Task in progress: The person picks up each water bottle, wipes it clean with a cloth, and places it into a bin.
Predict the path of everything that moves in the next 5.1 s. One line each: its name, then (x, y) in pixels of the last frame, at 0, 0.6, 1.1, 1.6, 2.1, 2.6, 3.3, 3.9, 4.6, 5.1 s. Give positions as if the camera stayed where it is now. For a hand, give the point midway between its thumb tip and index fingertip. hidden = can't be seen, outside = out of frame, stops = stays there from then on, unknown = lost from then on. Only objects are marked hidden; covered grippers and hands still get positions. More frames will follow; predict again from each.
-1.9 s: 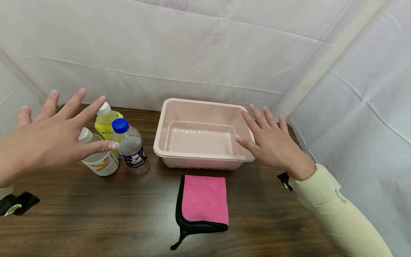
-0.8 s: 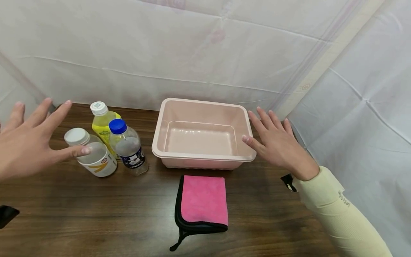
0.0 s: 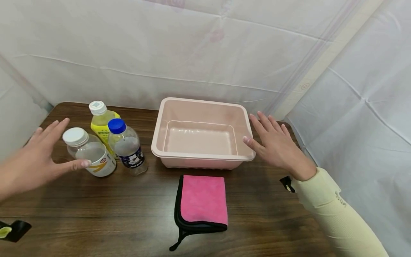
clear plastic bottle with white cap and white label: (91, 153) (91, 153) (91, 153) (91, 153) (91, 152) (91, 154) (94, 163) (102, 170) (115, 177) (121, 180)
left hand: (70, 140) (77, 145) (79, 150) (81, 152) (80, 150) (79, 155) (84, 167) (92, 177) (105, 182) (112, 186)

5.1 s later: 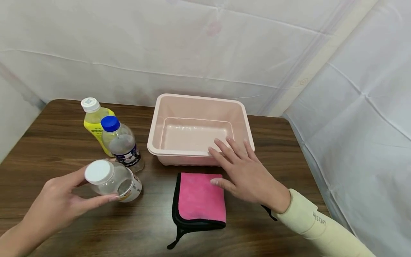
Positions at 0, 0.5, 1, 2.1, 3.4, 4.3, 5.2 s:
clear plastic bottle with white cap and white label: (115, 181) (124, 183) (135, 184) (151, 184) (160, 184) stops
pink cloth with black trim: (200, 201) (200, 201) (200, 201) (200, 201) (198, 201) (174, 183) (173, 184)
left hand: (107, 186) (117, 187) (129, 186) (145, 185) (156, 183) (151, 183) (155, 184)

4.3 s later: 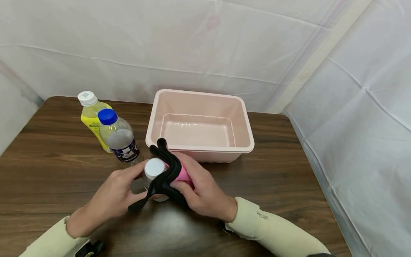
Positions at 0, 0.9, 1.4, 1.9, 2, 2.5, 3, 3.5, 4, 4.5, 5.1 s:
pink cloth with black trim: (171, 177) (171, 178) (175, 185) (177, 187) (177, 188) (179, 188) (185, 177) (181, 174) (172, 179) (175, 182) (179, 189)
right hand: (164, 169) (165, 170) (168, 177) (172, 179) (172, 180) (179, 185) (180, 176) (172, 170) (161, 173) (170, 172) (178, 185)

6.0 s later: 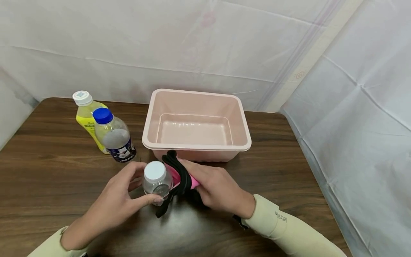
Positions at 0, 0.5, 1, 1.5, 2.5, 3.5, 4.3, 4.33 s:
pink cloth with black trim: (181, 179) (174, 174) (175, 180) (178, 186) (180, 176) (204, 180) (208, 189) (208, 189)
right hand: (178, 171) (169, 164) (172, 169) (172, 179) (172, 165) (208, 179) (186, 201) (186, 201)

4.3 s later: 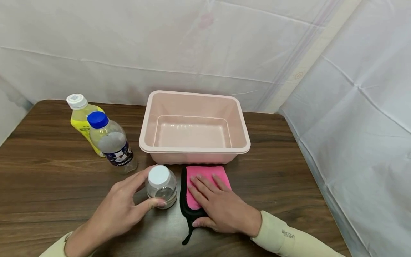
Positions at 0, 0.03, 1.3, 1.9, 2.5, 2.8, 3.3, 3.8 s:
clear plastic bottle with white cap and white label: (162, 187) (162, 187) (162, 187) (164, 187) (165, 183) (164, 178) (165, 164) (169, 142)
left hand: (157, 185) (157, 184) (157, 184) (161, 185) (160, 184) (158, 180) (160, 171) (160, 150)
right hand: (184, 205) (185, 205) (213, 175) (228, 155) (239, 138) stops

